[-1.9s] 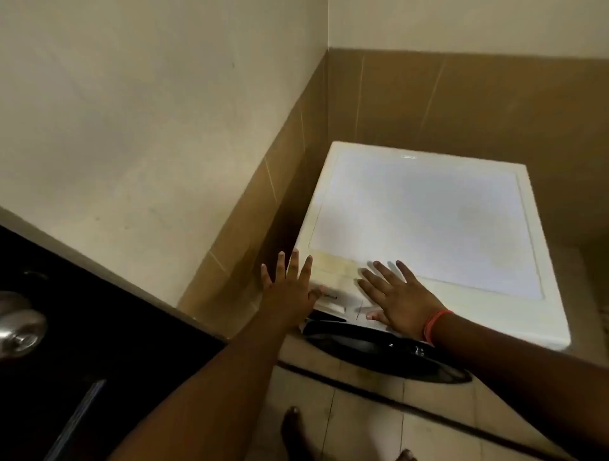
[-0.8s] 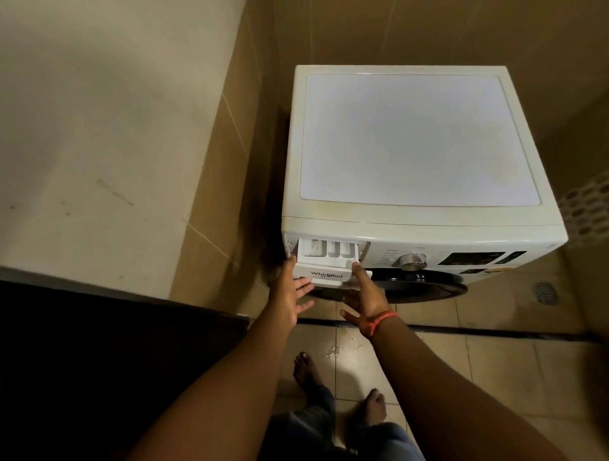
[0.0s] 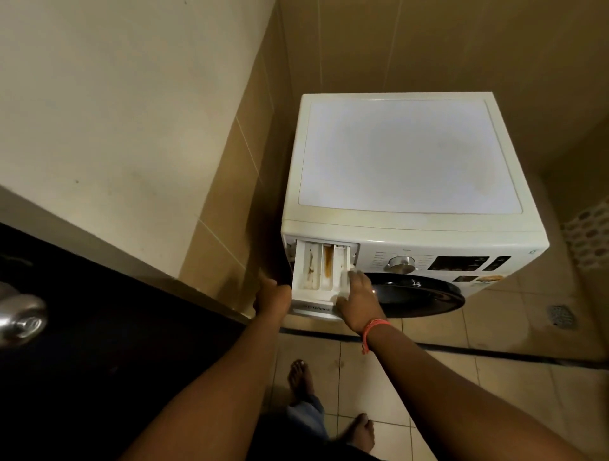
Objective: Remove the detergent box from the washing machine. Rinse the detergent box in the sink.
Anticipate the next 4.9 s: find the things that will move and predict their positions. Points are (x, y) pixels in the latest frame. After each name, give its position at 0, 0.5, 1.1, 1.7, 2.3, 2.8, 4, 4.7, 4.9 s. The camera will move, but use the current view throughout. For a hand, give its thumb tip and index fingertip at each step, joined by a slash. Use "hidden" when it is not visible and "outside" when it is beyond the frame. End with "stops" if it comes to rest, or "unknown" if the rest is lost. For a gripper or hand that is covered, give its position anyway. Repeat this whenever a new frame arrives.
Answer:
white detergent drawer: (320, 275) (318, 273) (317, 274) (316, 300) (444, 402) outside outside outside outside
left hand: (286, 292)/(278, 284) (300, 272)/(298, 260) (297, 278)/(302, 259) (295, 323)/(300, 296) (397, 407)/(410, 376) outside outside outside outside
right hand: (337, 299)/(349, 271) (319, 272)/(327, 249) (313, 279)/(327, 245) (313, 326)/(327, 284) (484, 434)/(479, 415) outside outside outside outside

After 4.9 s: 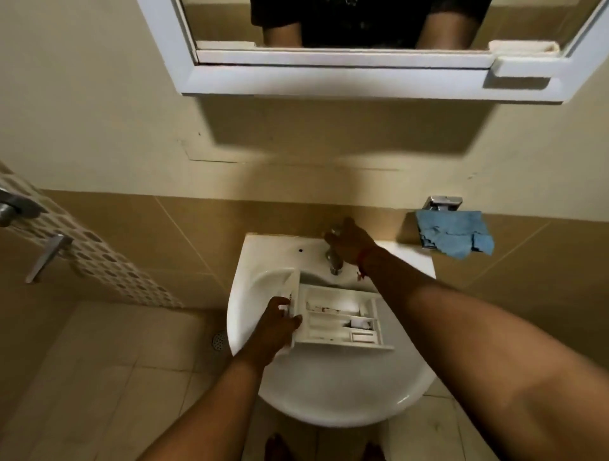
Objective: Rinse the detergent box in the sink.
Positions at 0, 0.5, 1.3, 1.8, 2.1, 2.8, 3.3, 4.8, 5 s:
right hand: (324, 236)/(337, 226) (349, 230)/(336, 219) (311, 293)/(306, 295) (335, 320)/(319, 308) (331, 274)/(323, 274) (340, 290)/(336, 285) (308, 327)/(290, 298) (321, 328)/(327, 300) (323, 328)/(331, 308)

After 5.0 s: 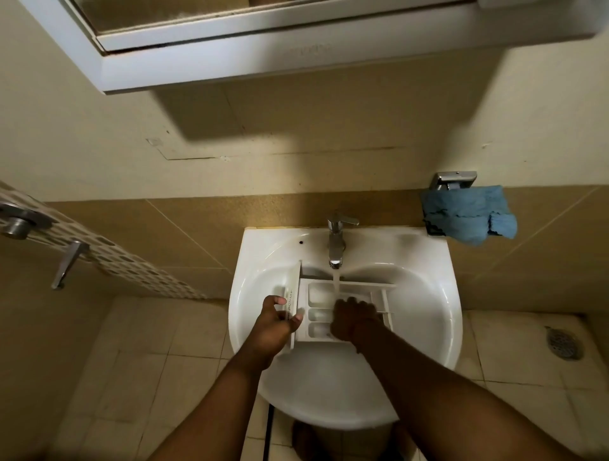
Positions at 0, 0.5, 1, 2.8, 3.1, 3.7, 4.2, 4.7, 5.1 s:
white detergent drawer: (338, 310) (337, 311) (337, 310) (336, 312) (338, 313) (301, 301) (277, 316) (298, 315) (332, 308)
left hand: (304, 310)/(289, 301) (304, 309)/(288, 303) (303, 311)/(289, 305) (302, 311)/(289, 311) (301, 314)/(289, 312) (265, 304)/(248, 300) (240, 346)/(217, 323) (284, 359)/(264, 360) (283, 328)/(280, 318)
right hand: (328, 324)/(337, 301) (332, 297)/(328, 292) (329, 325)/(334, 289) (354, 291)/(359, 281) (383, 299)/(389, 285) (332, 305)/(349, 284) (322, 332)/(323, 333) (316, 325)/(310, 308) (350, 299)/(349, 283)

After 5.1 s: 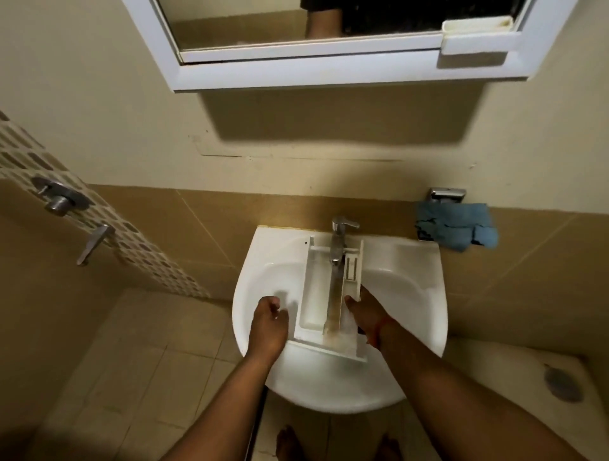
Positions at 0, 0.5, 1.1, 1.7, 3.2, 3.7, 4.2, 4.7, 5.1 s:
white detergent drawer: (328, 299) (327, 291) (323, 292) (328, 292) (315, 286) (319, 288) (326, 295) (324, 334) (322, 336)
left hand: (282, 311)/(280, 302) (312, 306)/(309, 292) (307, 309)/(306, 294) (308, 309)/(306, 293) (286, 300)/(284, 285) (291, 301)/(290, 287) (298, 307)/(300, 295) (302, 328)/(302, 330) (289, 306)/(296, 320)
right hand: (345, 294)/(346, 281) (335, 306)/(334, 285) (320, 289)/(333, 264) (321, 322)/(329, 307) (319, 322)/(332, 290) (331, 320)/(334, 297) (353, 308)/(357, 294) (343, 318)/(351, 330) (345, 311)/(352, 333)

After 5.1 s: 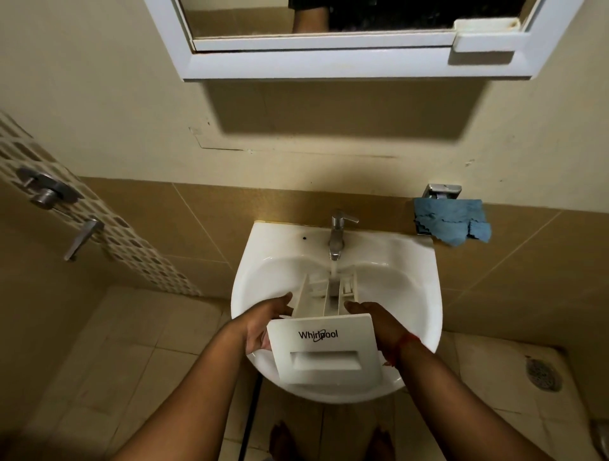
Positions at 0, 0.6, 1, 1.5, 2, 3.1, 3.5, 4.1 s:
white detergent drawer: (324, 328) (305, 326) (329, 300) (327, 298) (342, 293) (335, 295) stops
left hand: (291, 299)/(297, 313) (270, 266)/(271, 279) (291, 303)/(284, 267) (294, 280)/(284, 271) (299, 280)/(303, 268) (298, 277)/(293, 265) stops
right hand: (347, 303)/(354, 324) (319, 328)/(313, 333) (313, 321)/(313, 325) (349, 271)/(343, 271) (305, 260)/(302, 268) (343, 327)/(338, 308) (328, 262)/(324, 261) (318, 294)/(315, 295)

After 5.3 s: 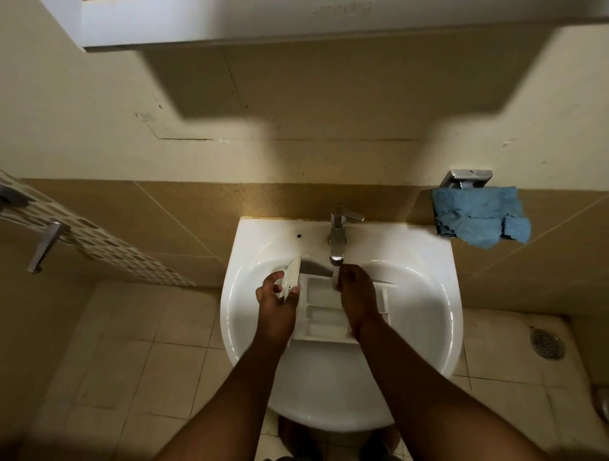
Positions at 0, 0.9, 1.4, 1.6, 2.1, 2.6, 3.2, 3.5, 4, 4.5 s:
white detergent drawer: (336, 308) (339, 310) (339, 310) (339, 310) (340, 311) (339, 309) (356, 308) (364, 312) (347, 329) (316, 299)
left hand: (296, 285)/(282, 271) (293, 286)/(281, 271) (293, 286)/(279, 271) (293, 286)/(279, 271) (293, 286)/(277, 271) (295, 286)/(282, 270) (294, 292)/(300, 288) (312, 307)/(317, 297) (308, 305)/(307, 303) (281, 303)/(288, 302)
right hand: (343, 274)/(340, 272) (296, 294)/(287, 281) (332, 355)/(327, 324) (336, 350)/(322, 319) (303, 312)/(300, 314) (347, 317)/(341, 309) (404, 285)/(406, 287) (403, 279)/(412, 283) (372, 311)/(378, 301) (334, 325)/(329, 298)

